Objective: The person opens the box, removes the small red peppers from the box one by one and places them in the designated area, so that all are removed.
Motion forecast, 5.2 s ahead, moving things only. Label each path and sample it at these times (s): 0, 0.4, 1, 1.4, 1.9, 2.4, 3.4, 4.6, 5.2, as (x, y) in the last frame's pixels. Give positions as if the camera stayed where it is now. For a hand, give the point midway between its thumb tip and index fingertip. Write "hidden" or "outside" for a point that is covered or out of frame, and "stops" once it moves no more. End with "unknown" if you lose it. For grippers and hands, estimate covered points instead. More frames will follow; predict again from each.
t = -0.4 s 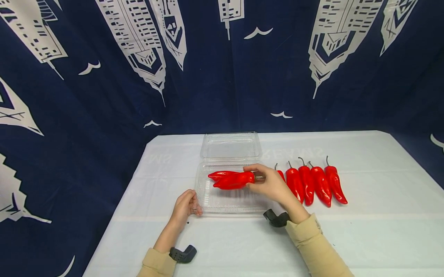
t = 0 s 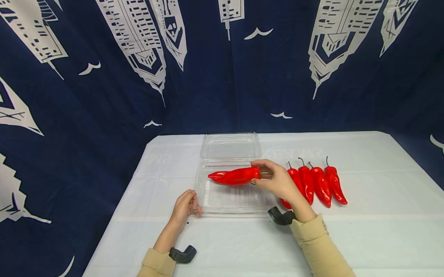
red chili pepper: (241, 175) (252, 171) (271, 166) (280, 165) (295, 163) (309, 161) (332, 165) (348, 173) (350, 177)
right hand: (256, 172) (266, 167) (283, 159) (292, 156) (307, 152) (322, 149) (349, 147) (363, 154) (360, 156)

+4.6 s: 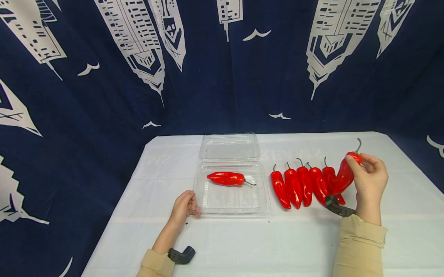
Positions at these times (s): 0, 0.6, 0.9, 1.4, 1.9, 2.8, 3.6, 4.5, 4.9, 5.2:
red chili pepper: (345, 173) (348, 177) (351, 179) (351, 180) (347, 181) (345, 181) stops
right hand: (361, 154) (358, 156) (359, 157) (357, 159) (354, 161) (353, 165) (351, 168) (360, 162) (351, 155) (341, 151)

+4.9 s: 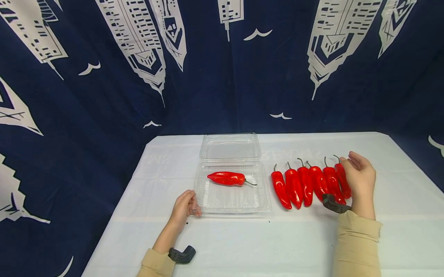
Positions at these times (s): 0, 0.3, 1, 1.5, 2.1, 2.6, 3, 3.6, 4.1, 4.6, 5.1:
right hand: (352, 155) (342, 151) (326, 147) (313, 147) (295, 147) (280, 153) (271, 156) (256, 165) (248, 171) (243, 176) (242, 179)

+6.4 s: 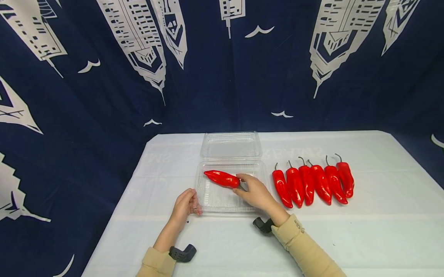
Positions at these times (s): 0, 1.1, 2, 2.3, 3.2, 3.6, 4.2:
red chili pepper: (223, 179) (222, 181) (222, 181) (223, 181) (224, 178) (225, 177) (239, 170)
right hand: (240, 183) (238, 188) (238, 187) (238, 187) (241, 180) (242, 176) (254, 164)

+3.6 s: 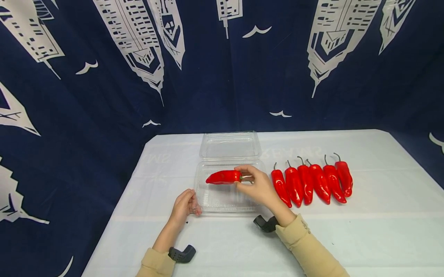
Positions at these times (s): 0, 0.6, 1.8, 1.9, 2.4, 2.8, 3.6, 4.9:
red chili pepper: (224, 177) (238, 170) (286, 158) (290, 157) (309, 155) (323, 153) (346, 157) (369, 174)
right hand: (241, 176) (252, 164) (300, 143) (304, 142) (327, 138) (342, 138) (365, 140) (387, 152)

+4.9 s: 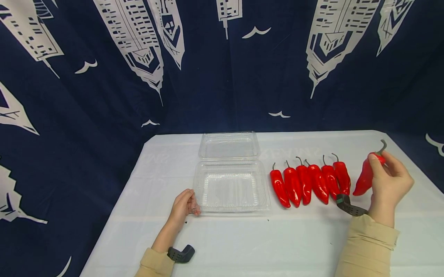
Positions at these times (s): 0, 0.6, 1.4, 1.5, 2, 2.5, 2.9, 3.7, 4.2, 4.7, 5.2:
red chili pepper: (367, 174) (367, 180) (362, 179) (361, 179) (359, 178) (356, 179) stops
right hand: (384, 152) (380, 157) (376, 158) (375, 158) (367, 163) (363, 165) (364, 167) (365, 169) (369, 168) (369, 159) (349, 151)

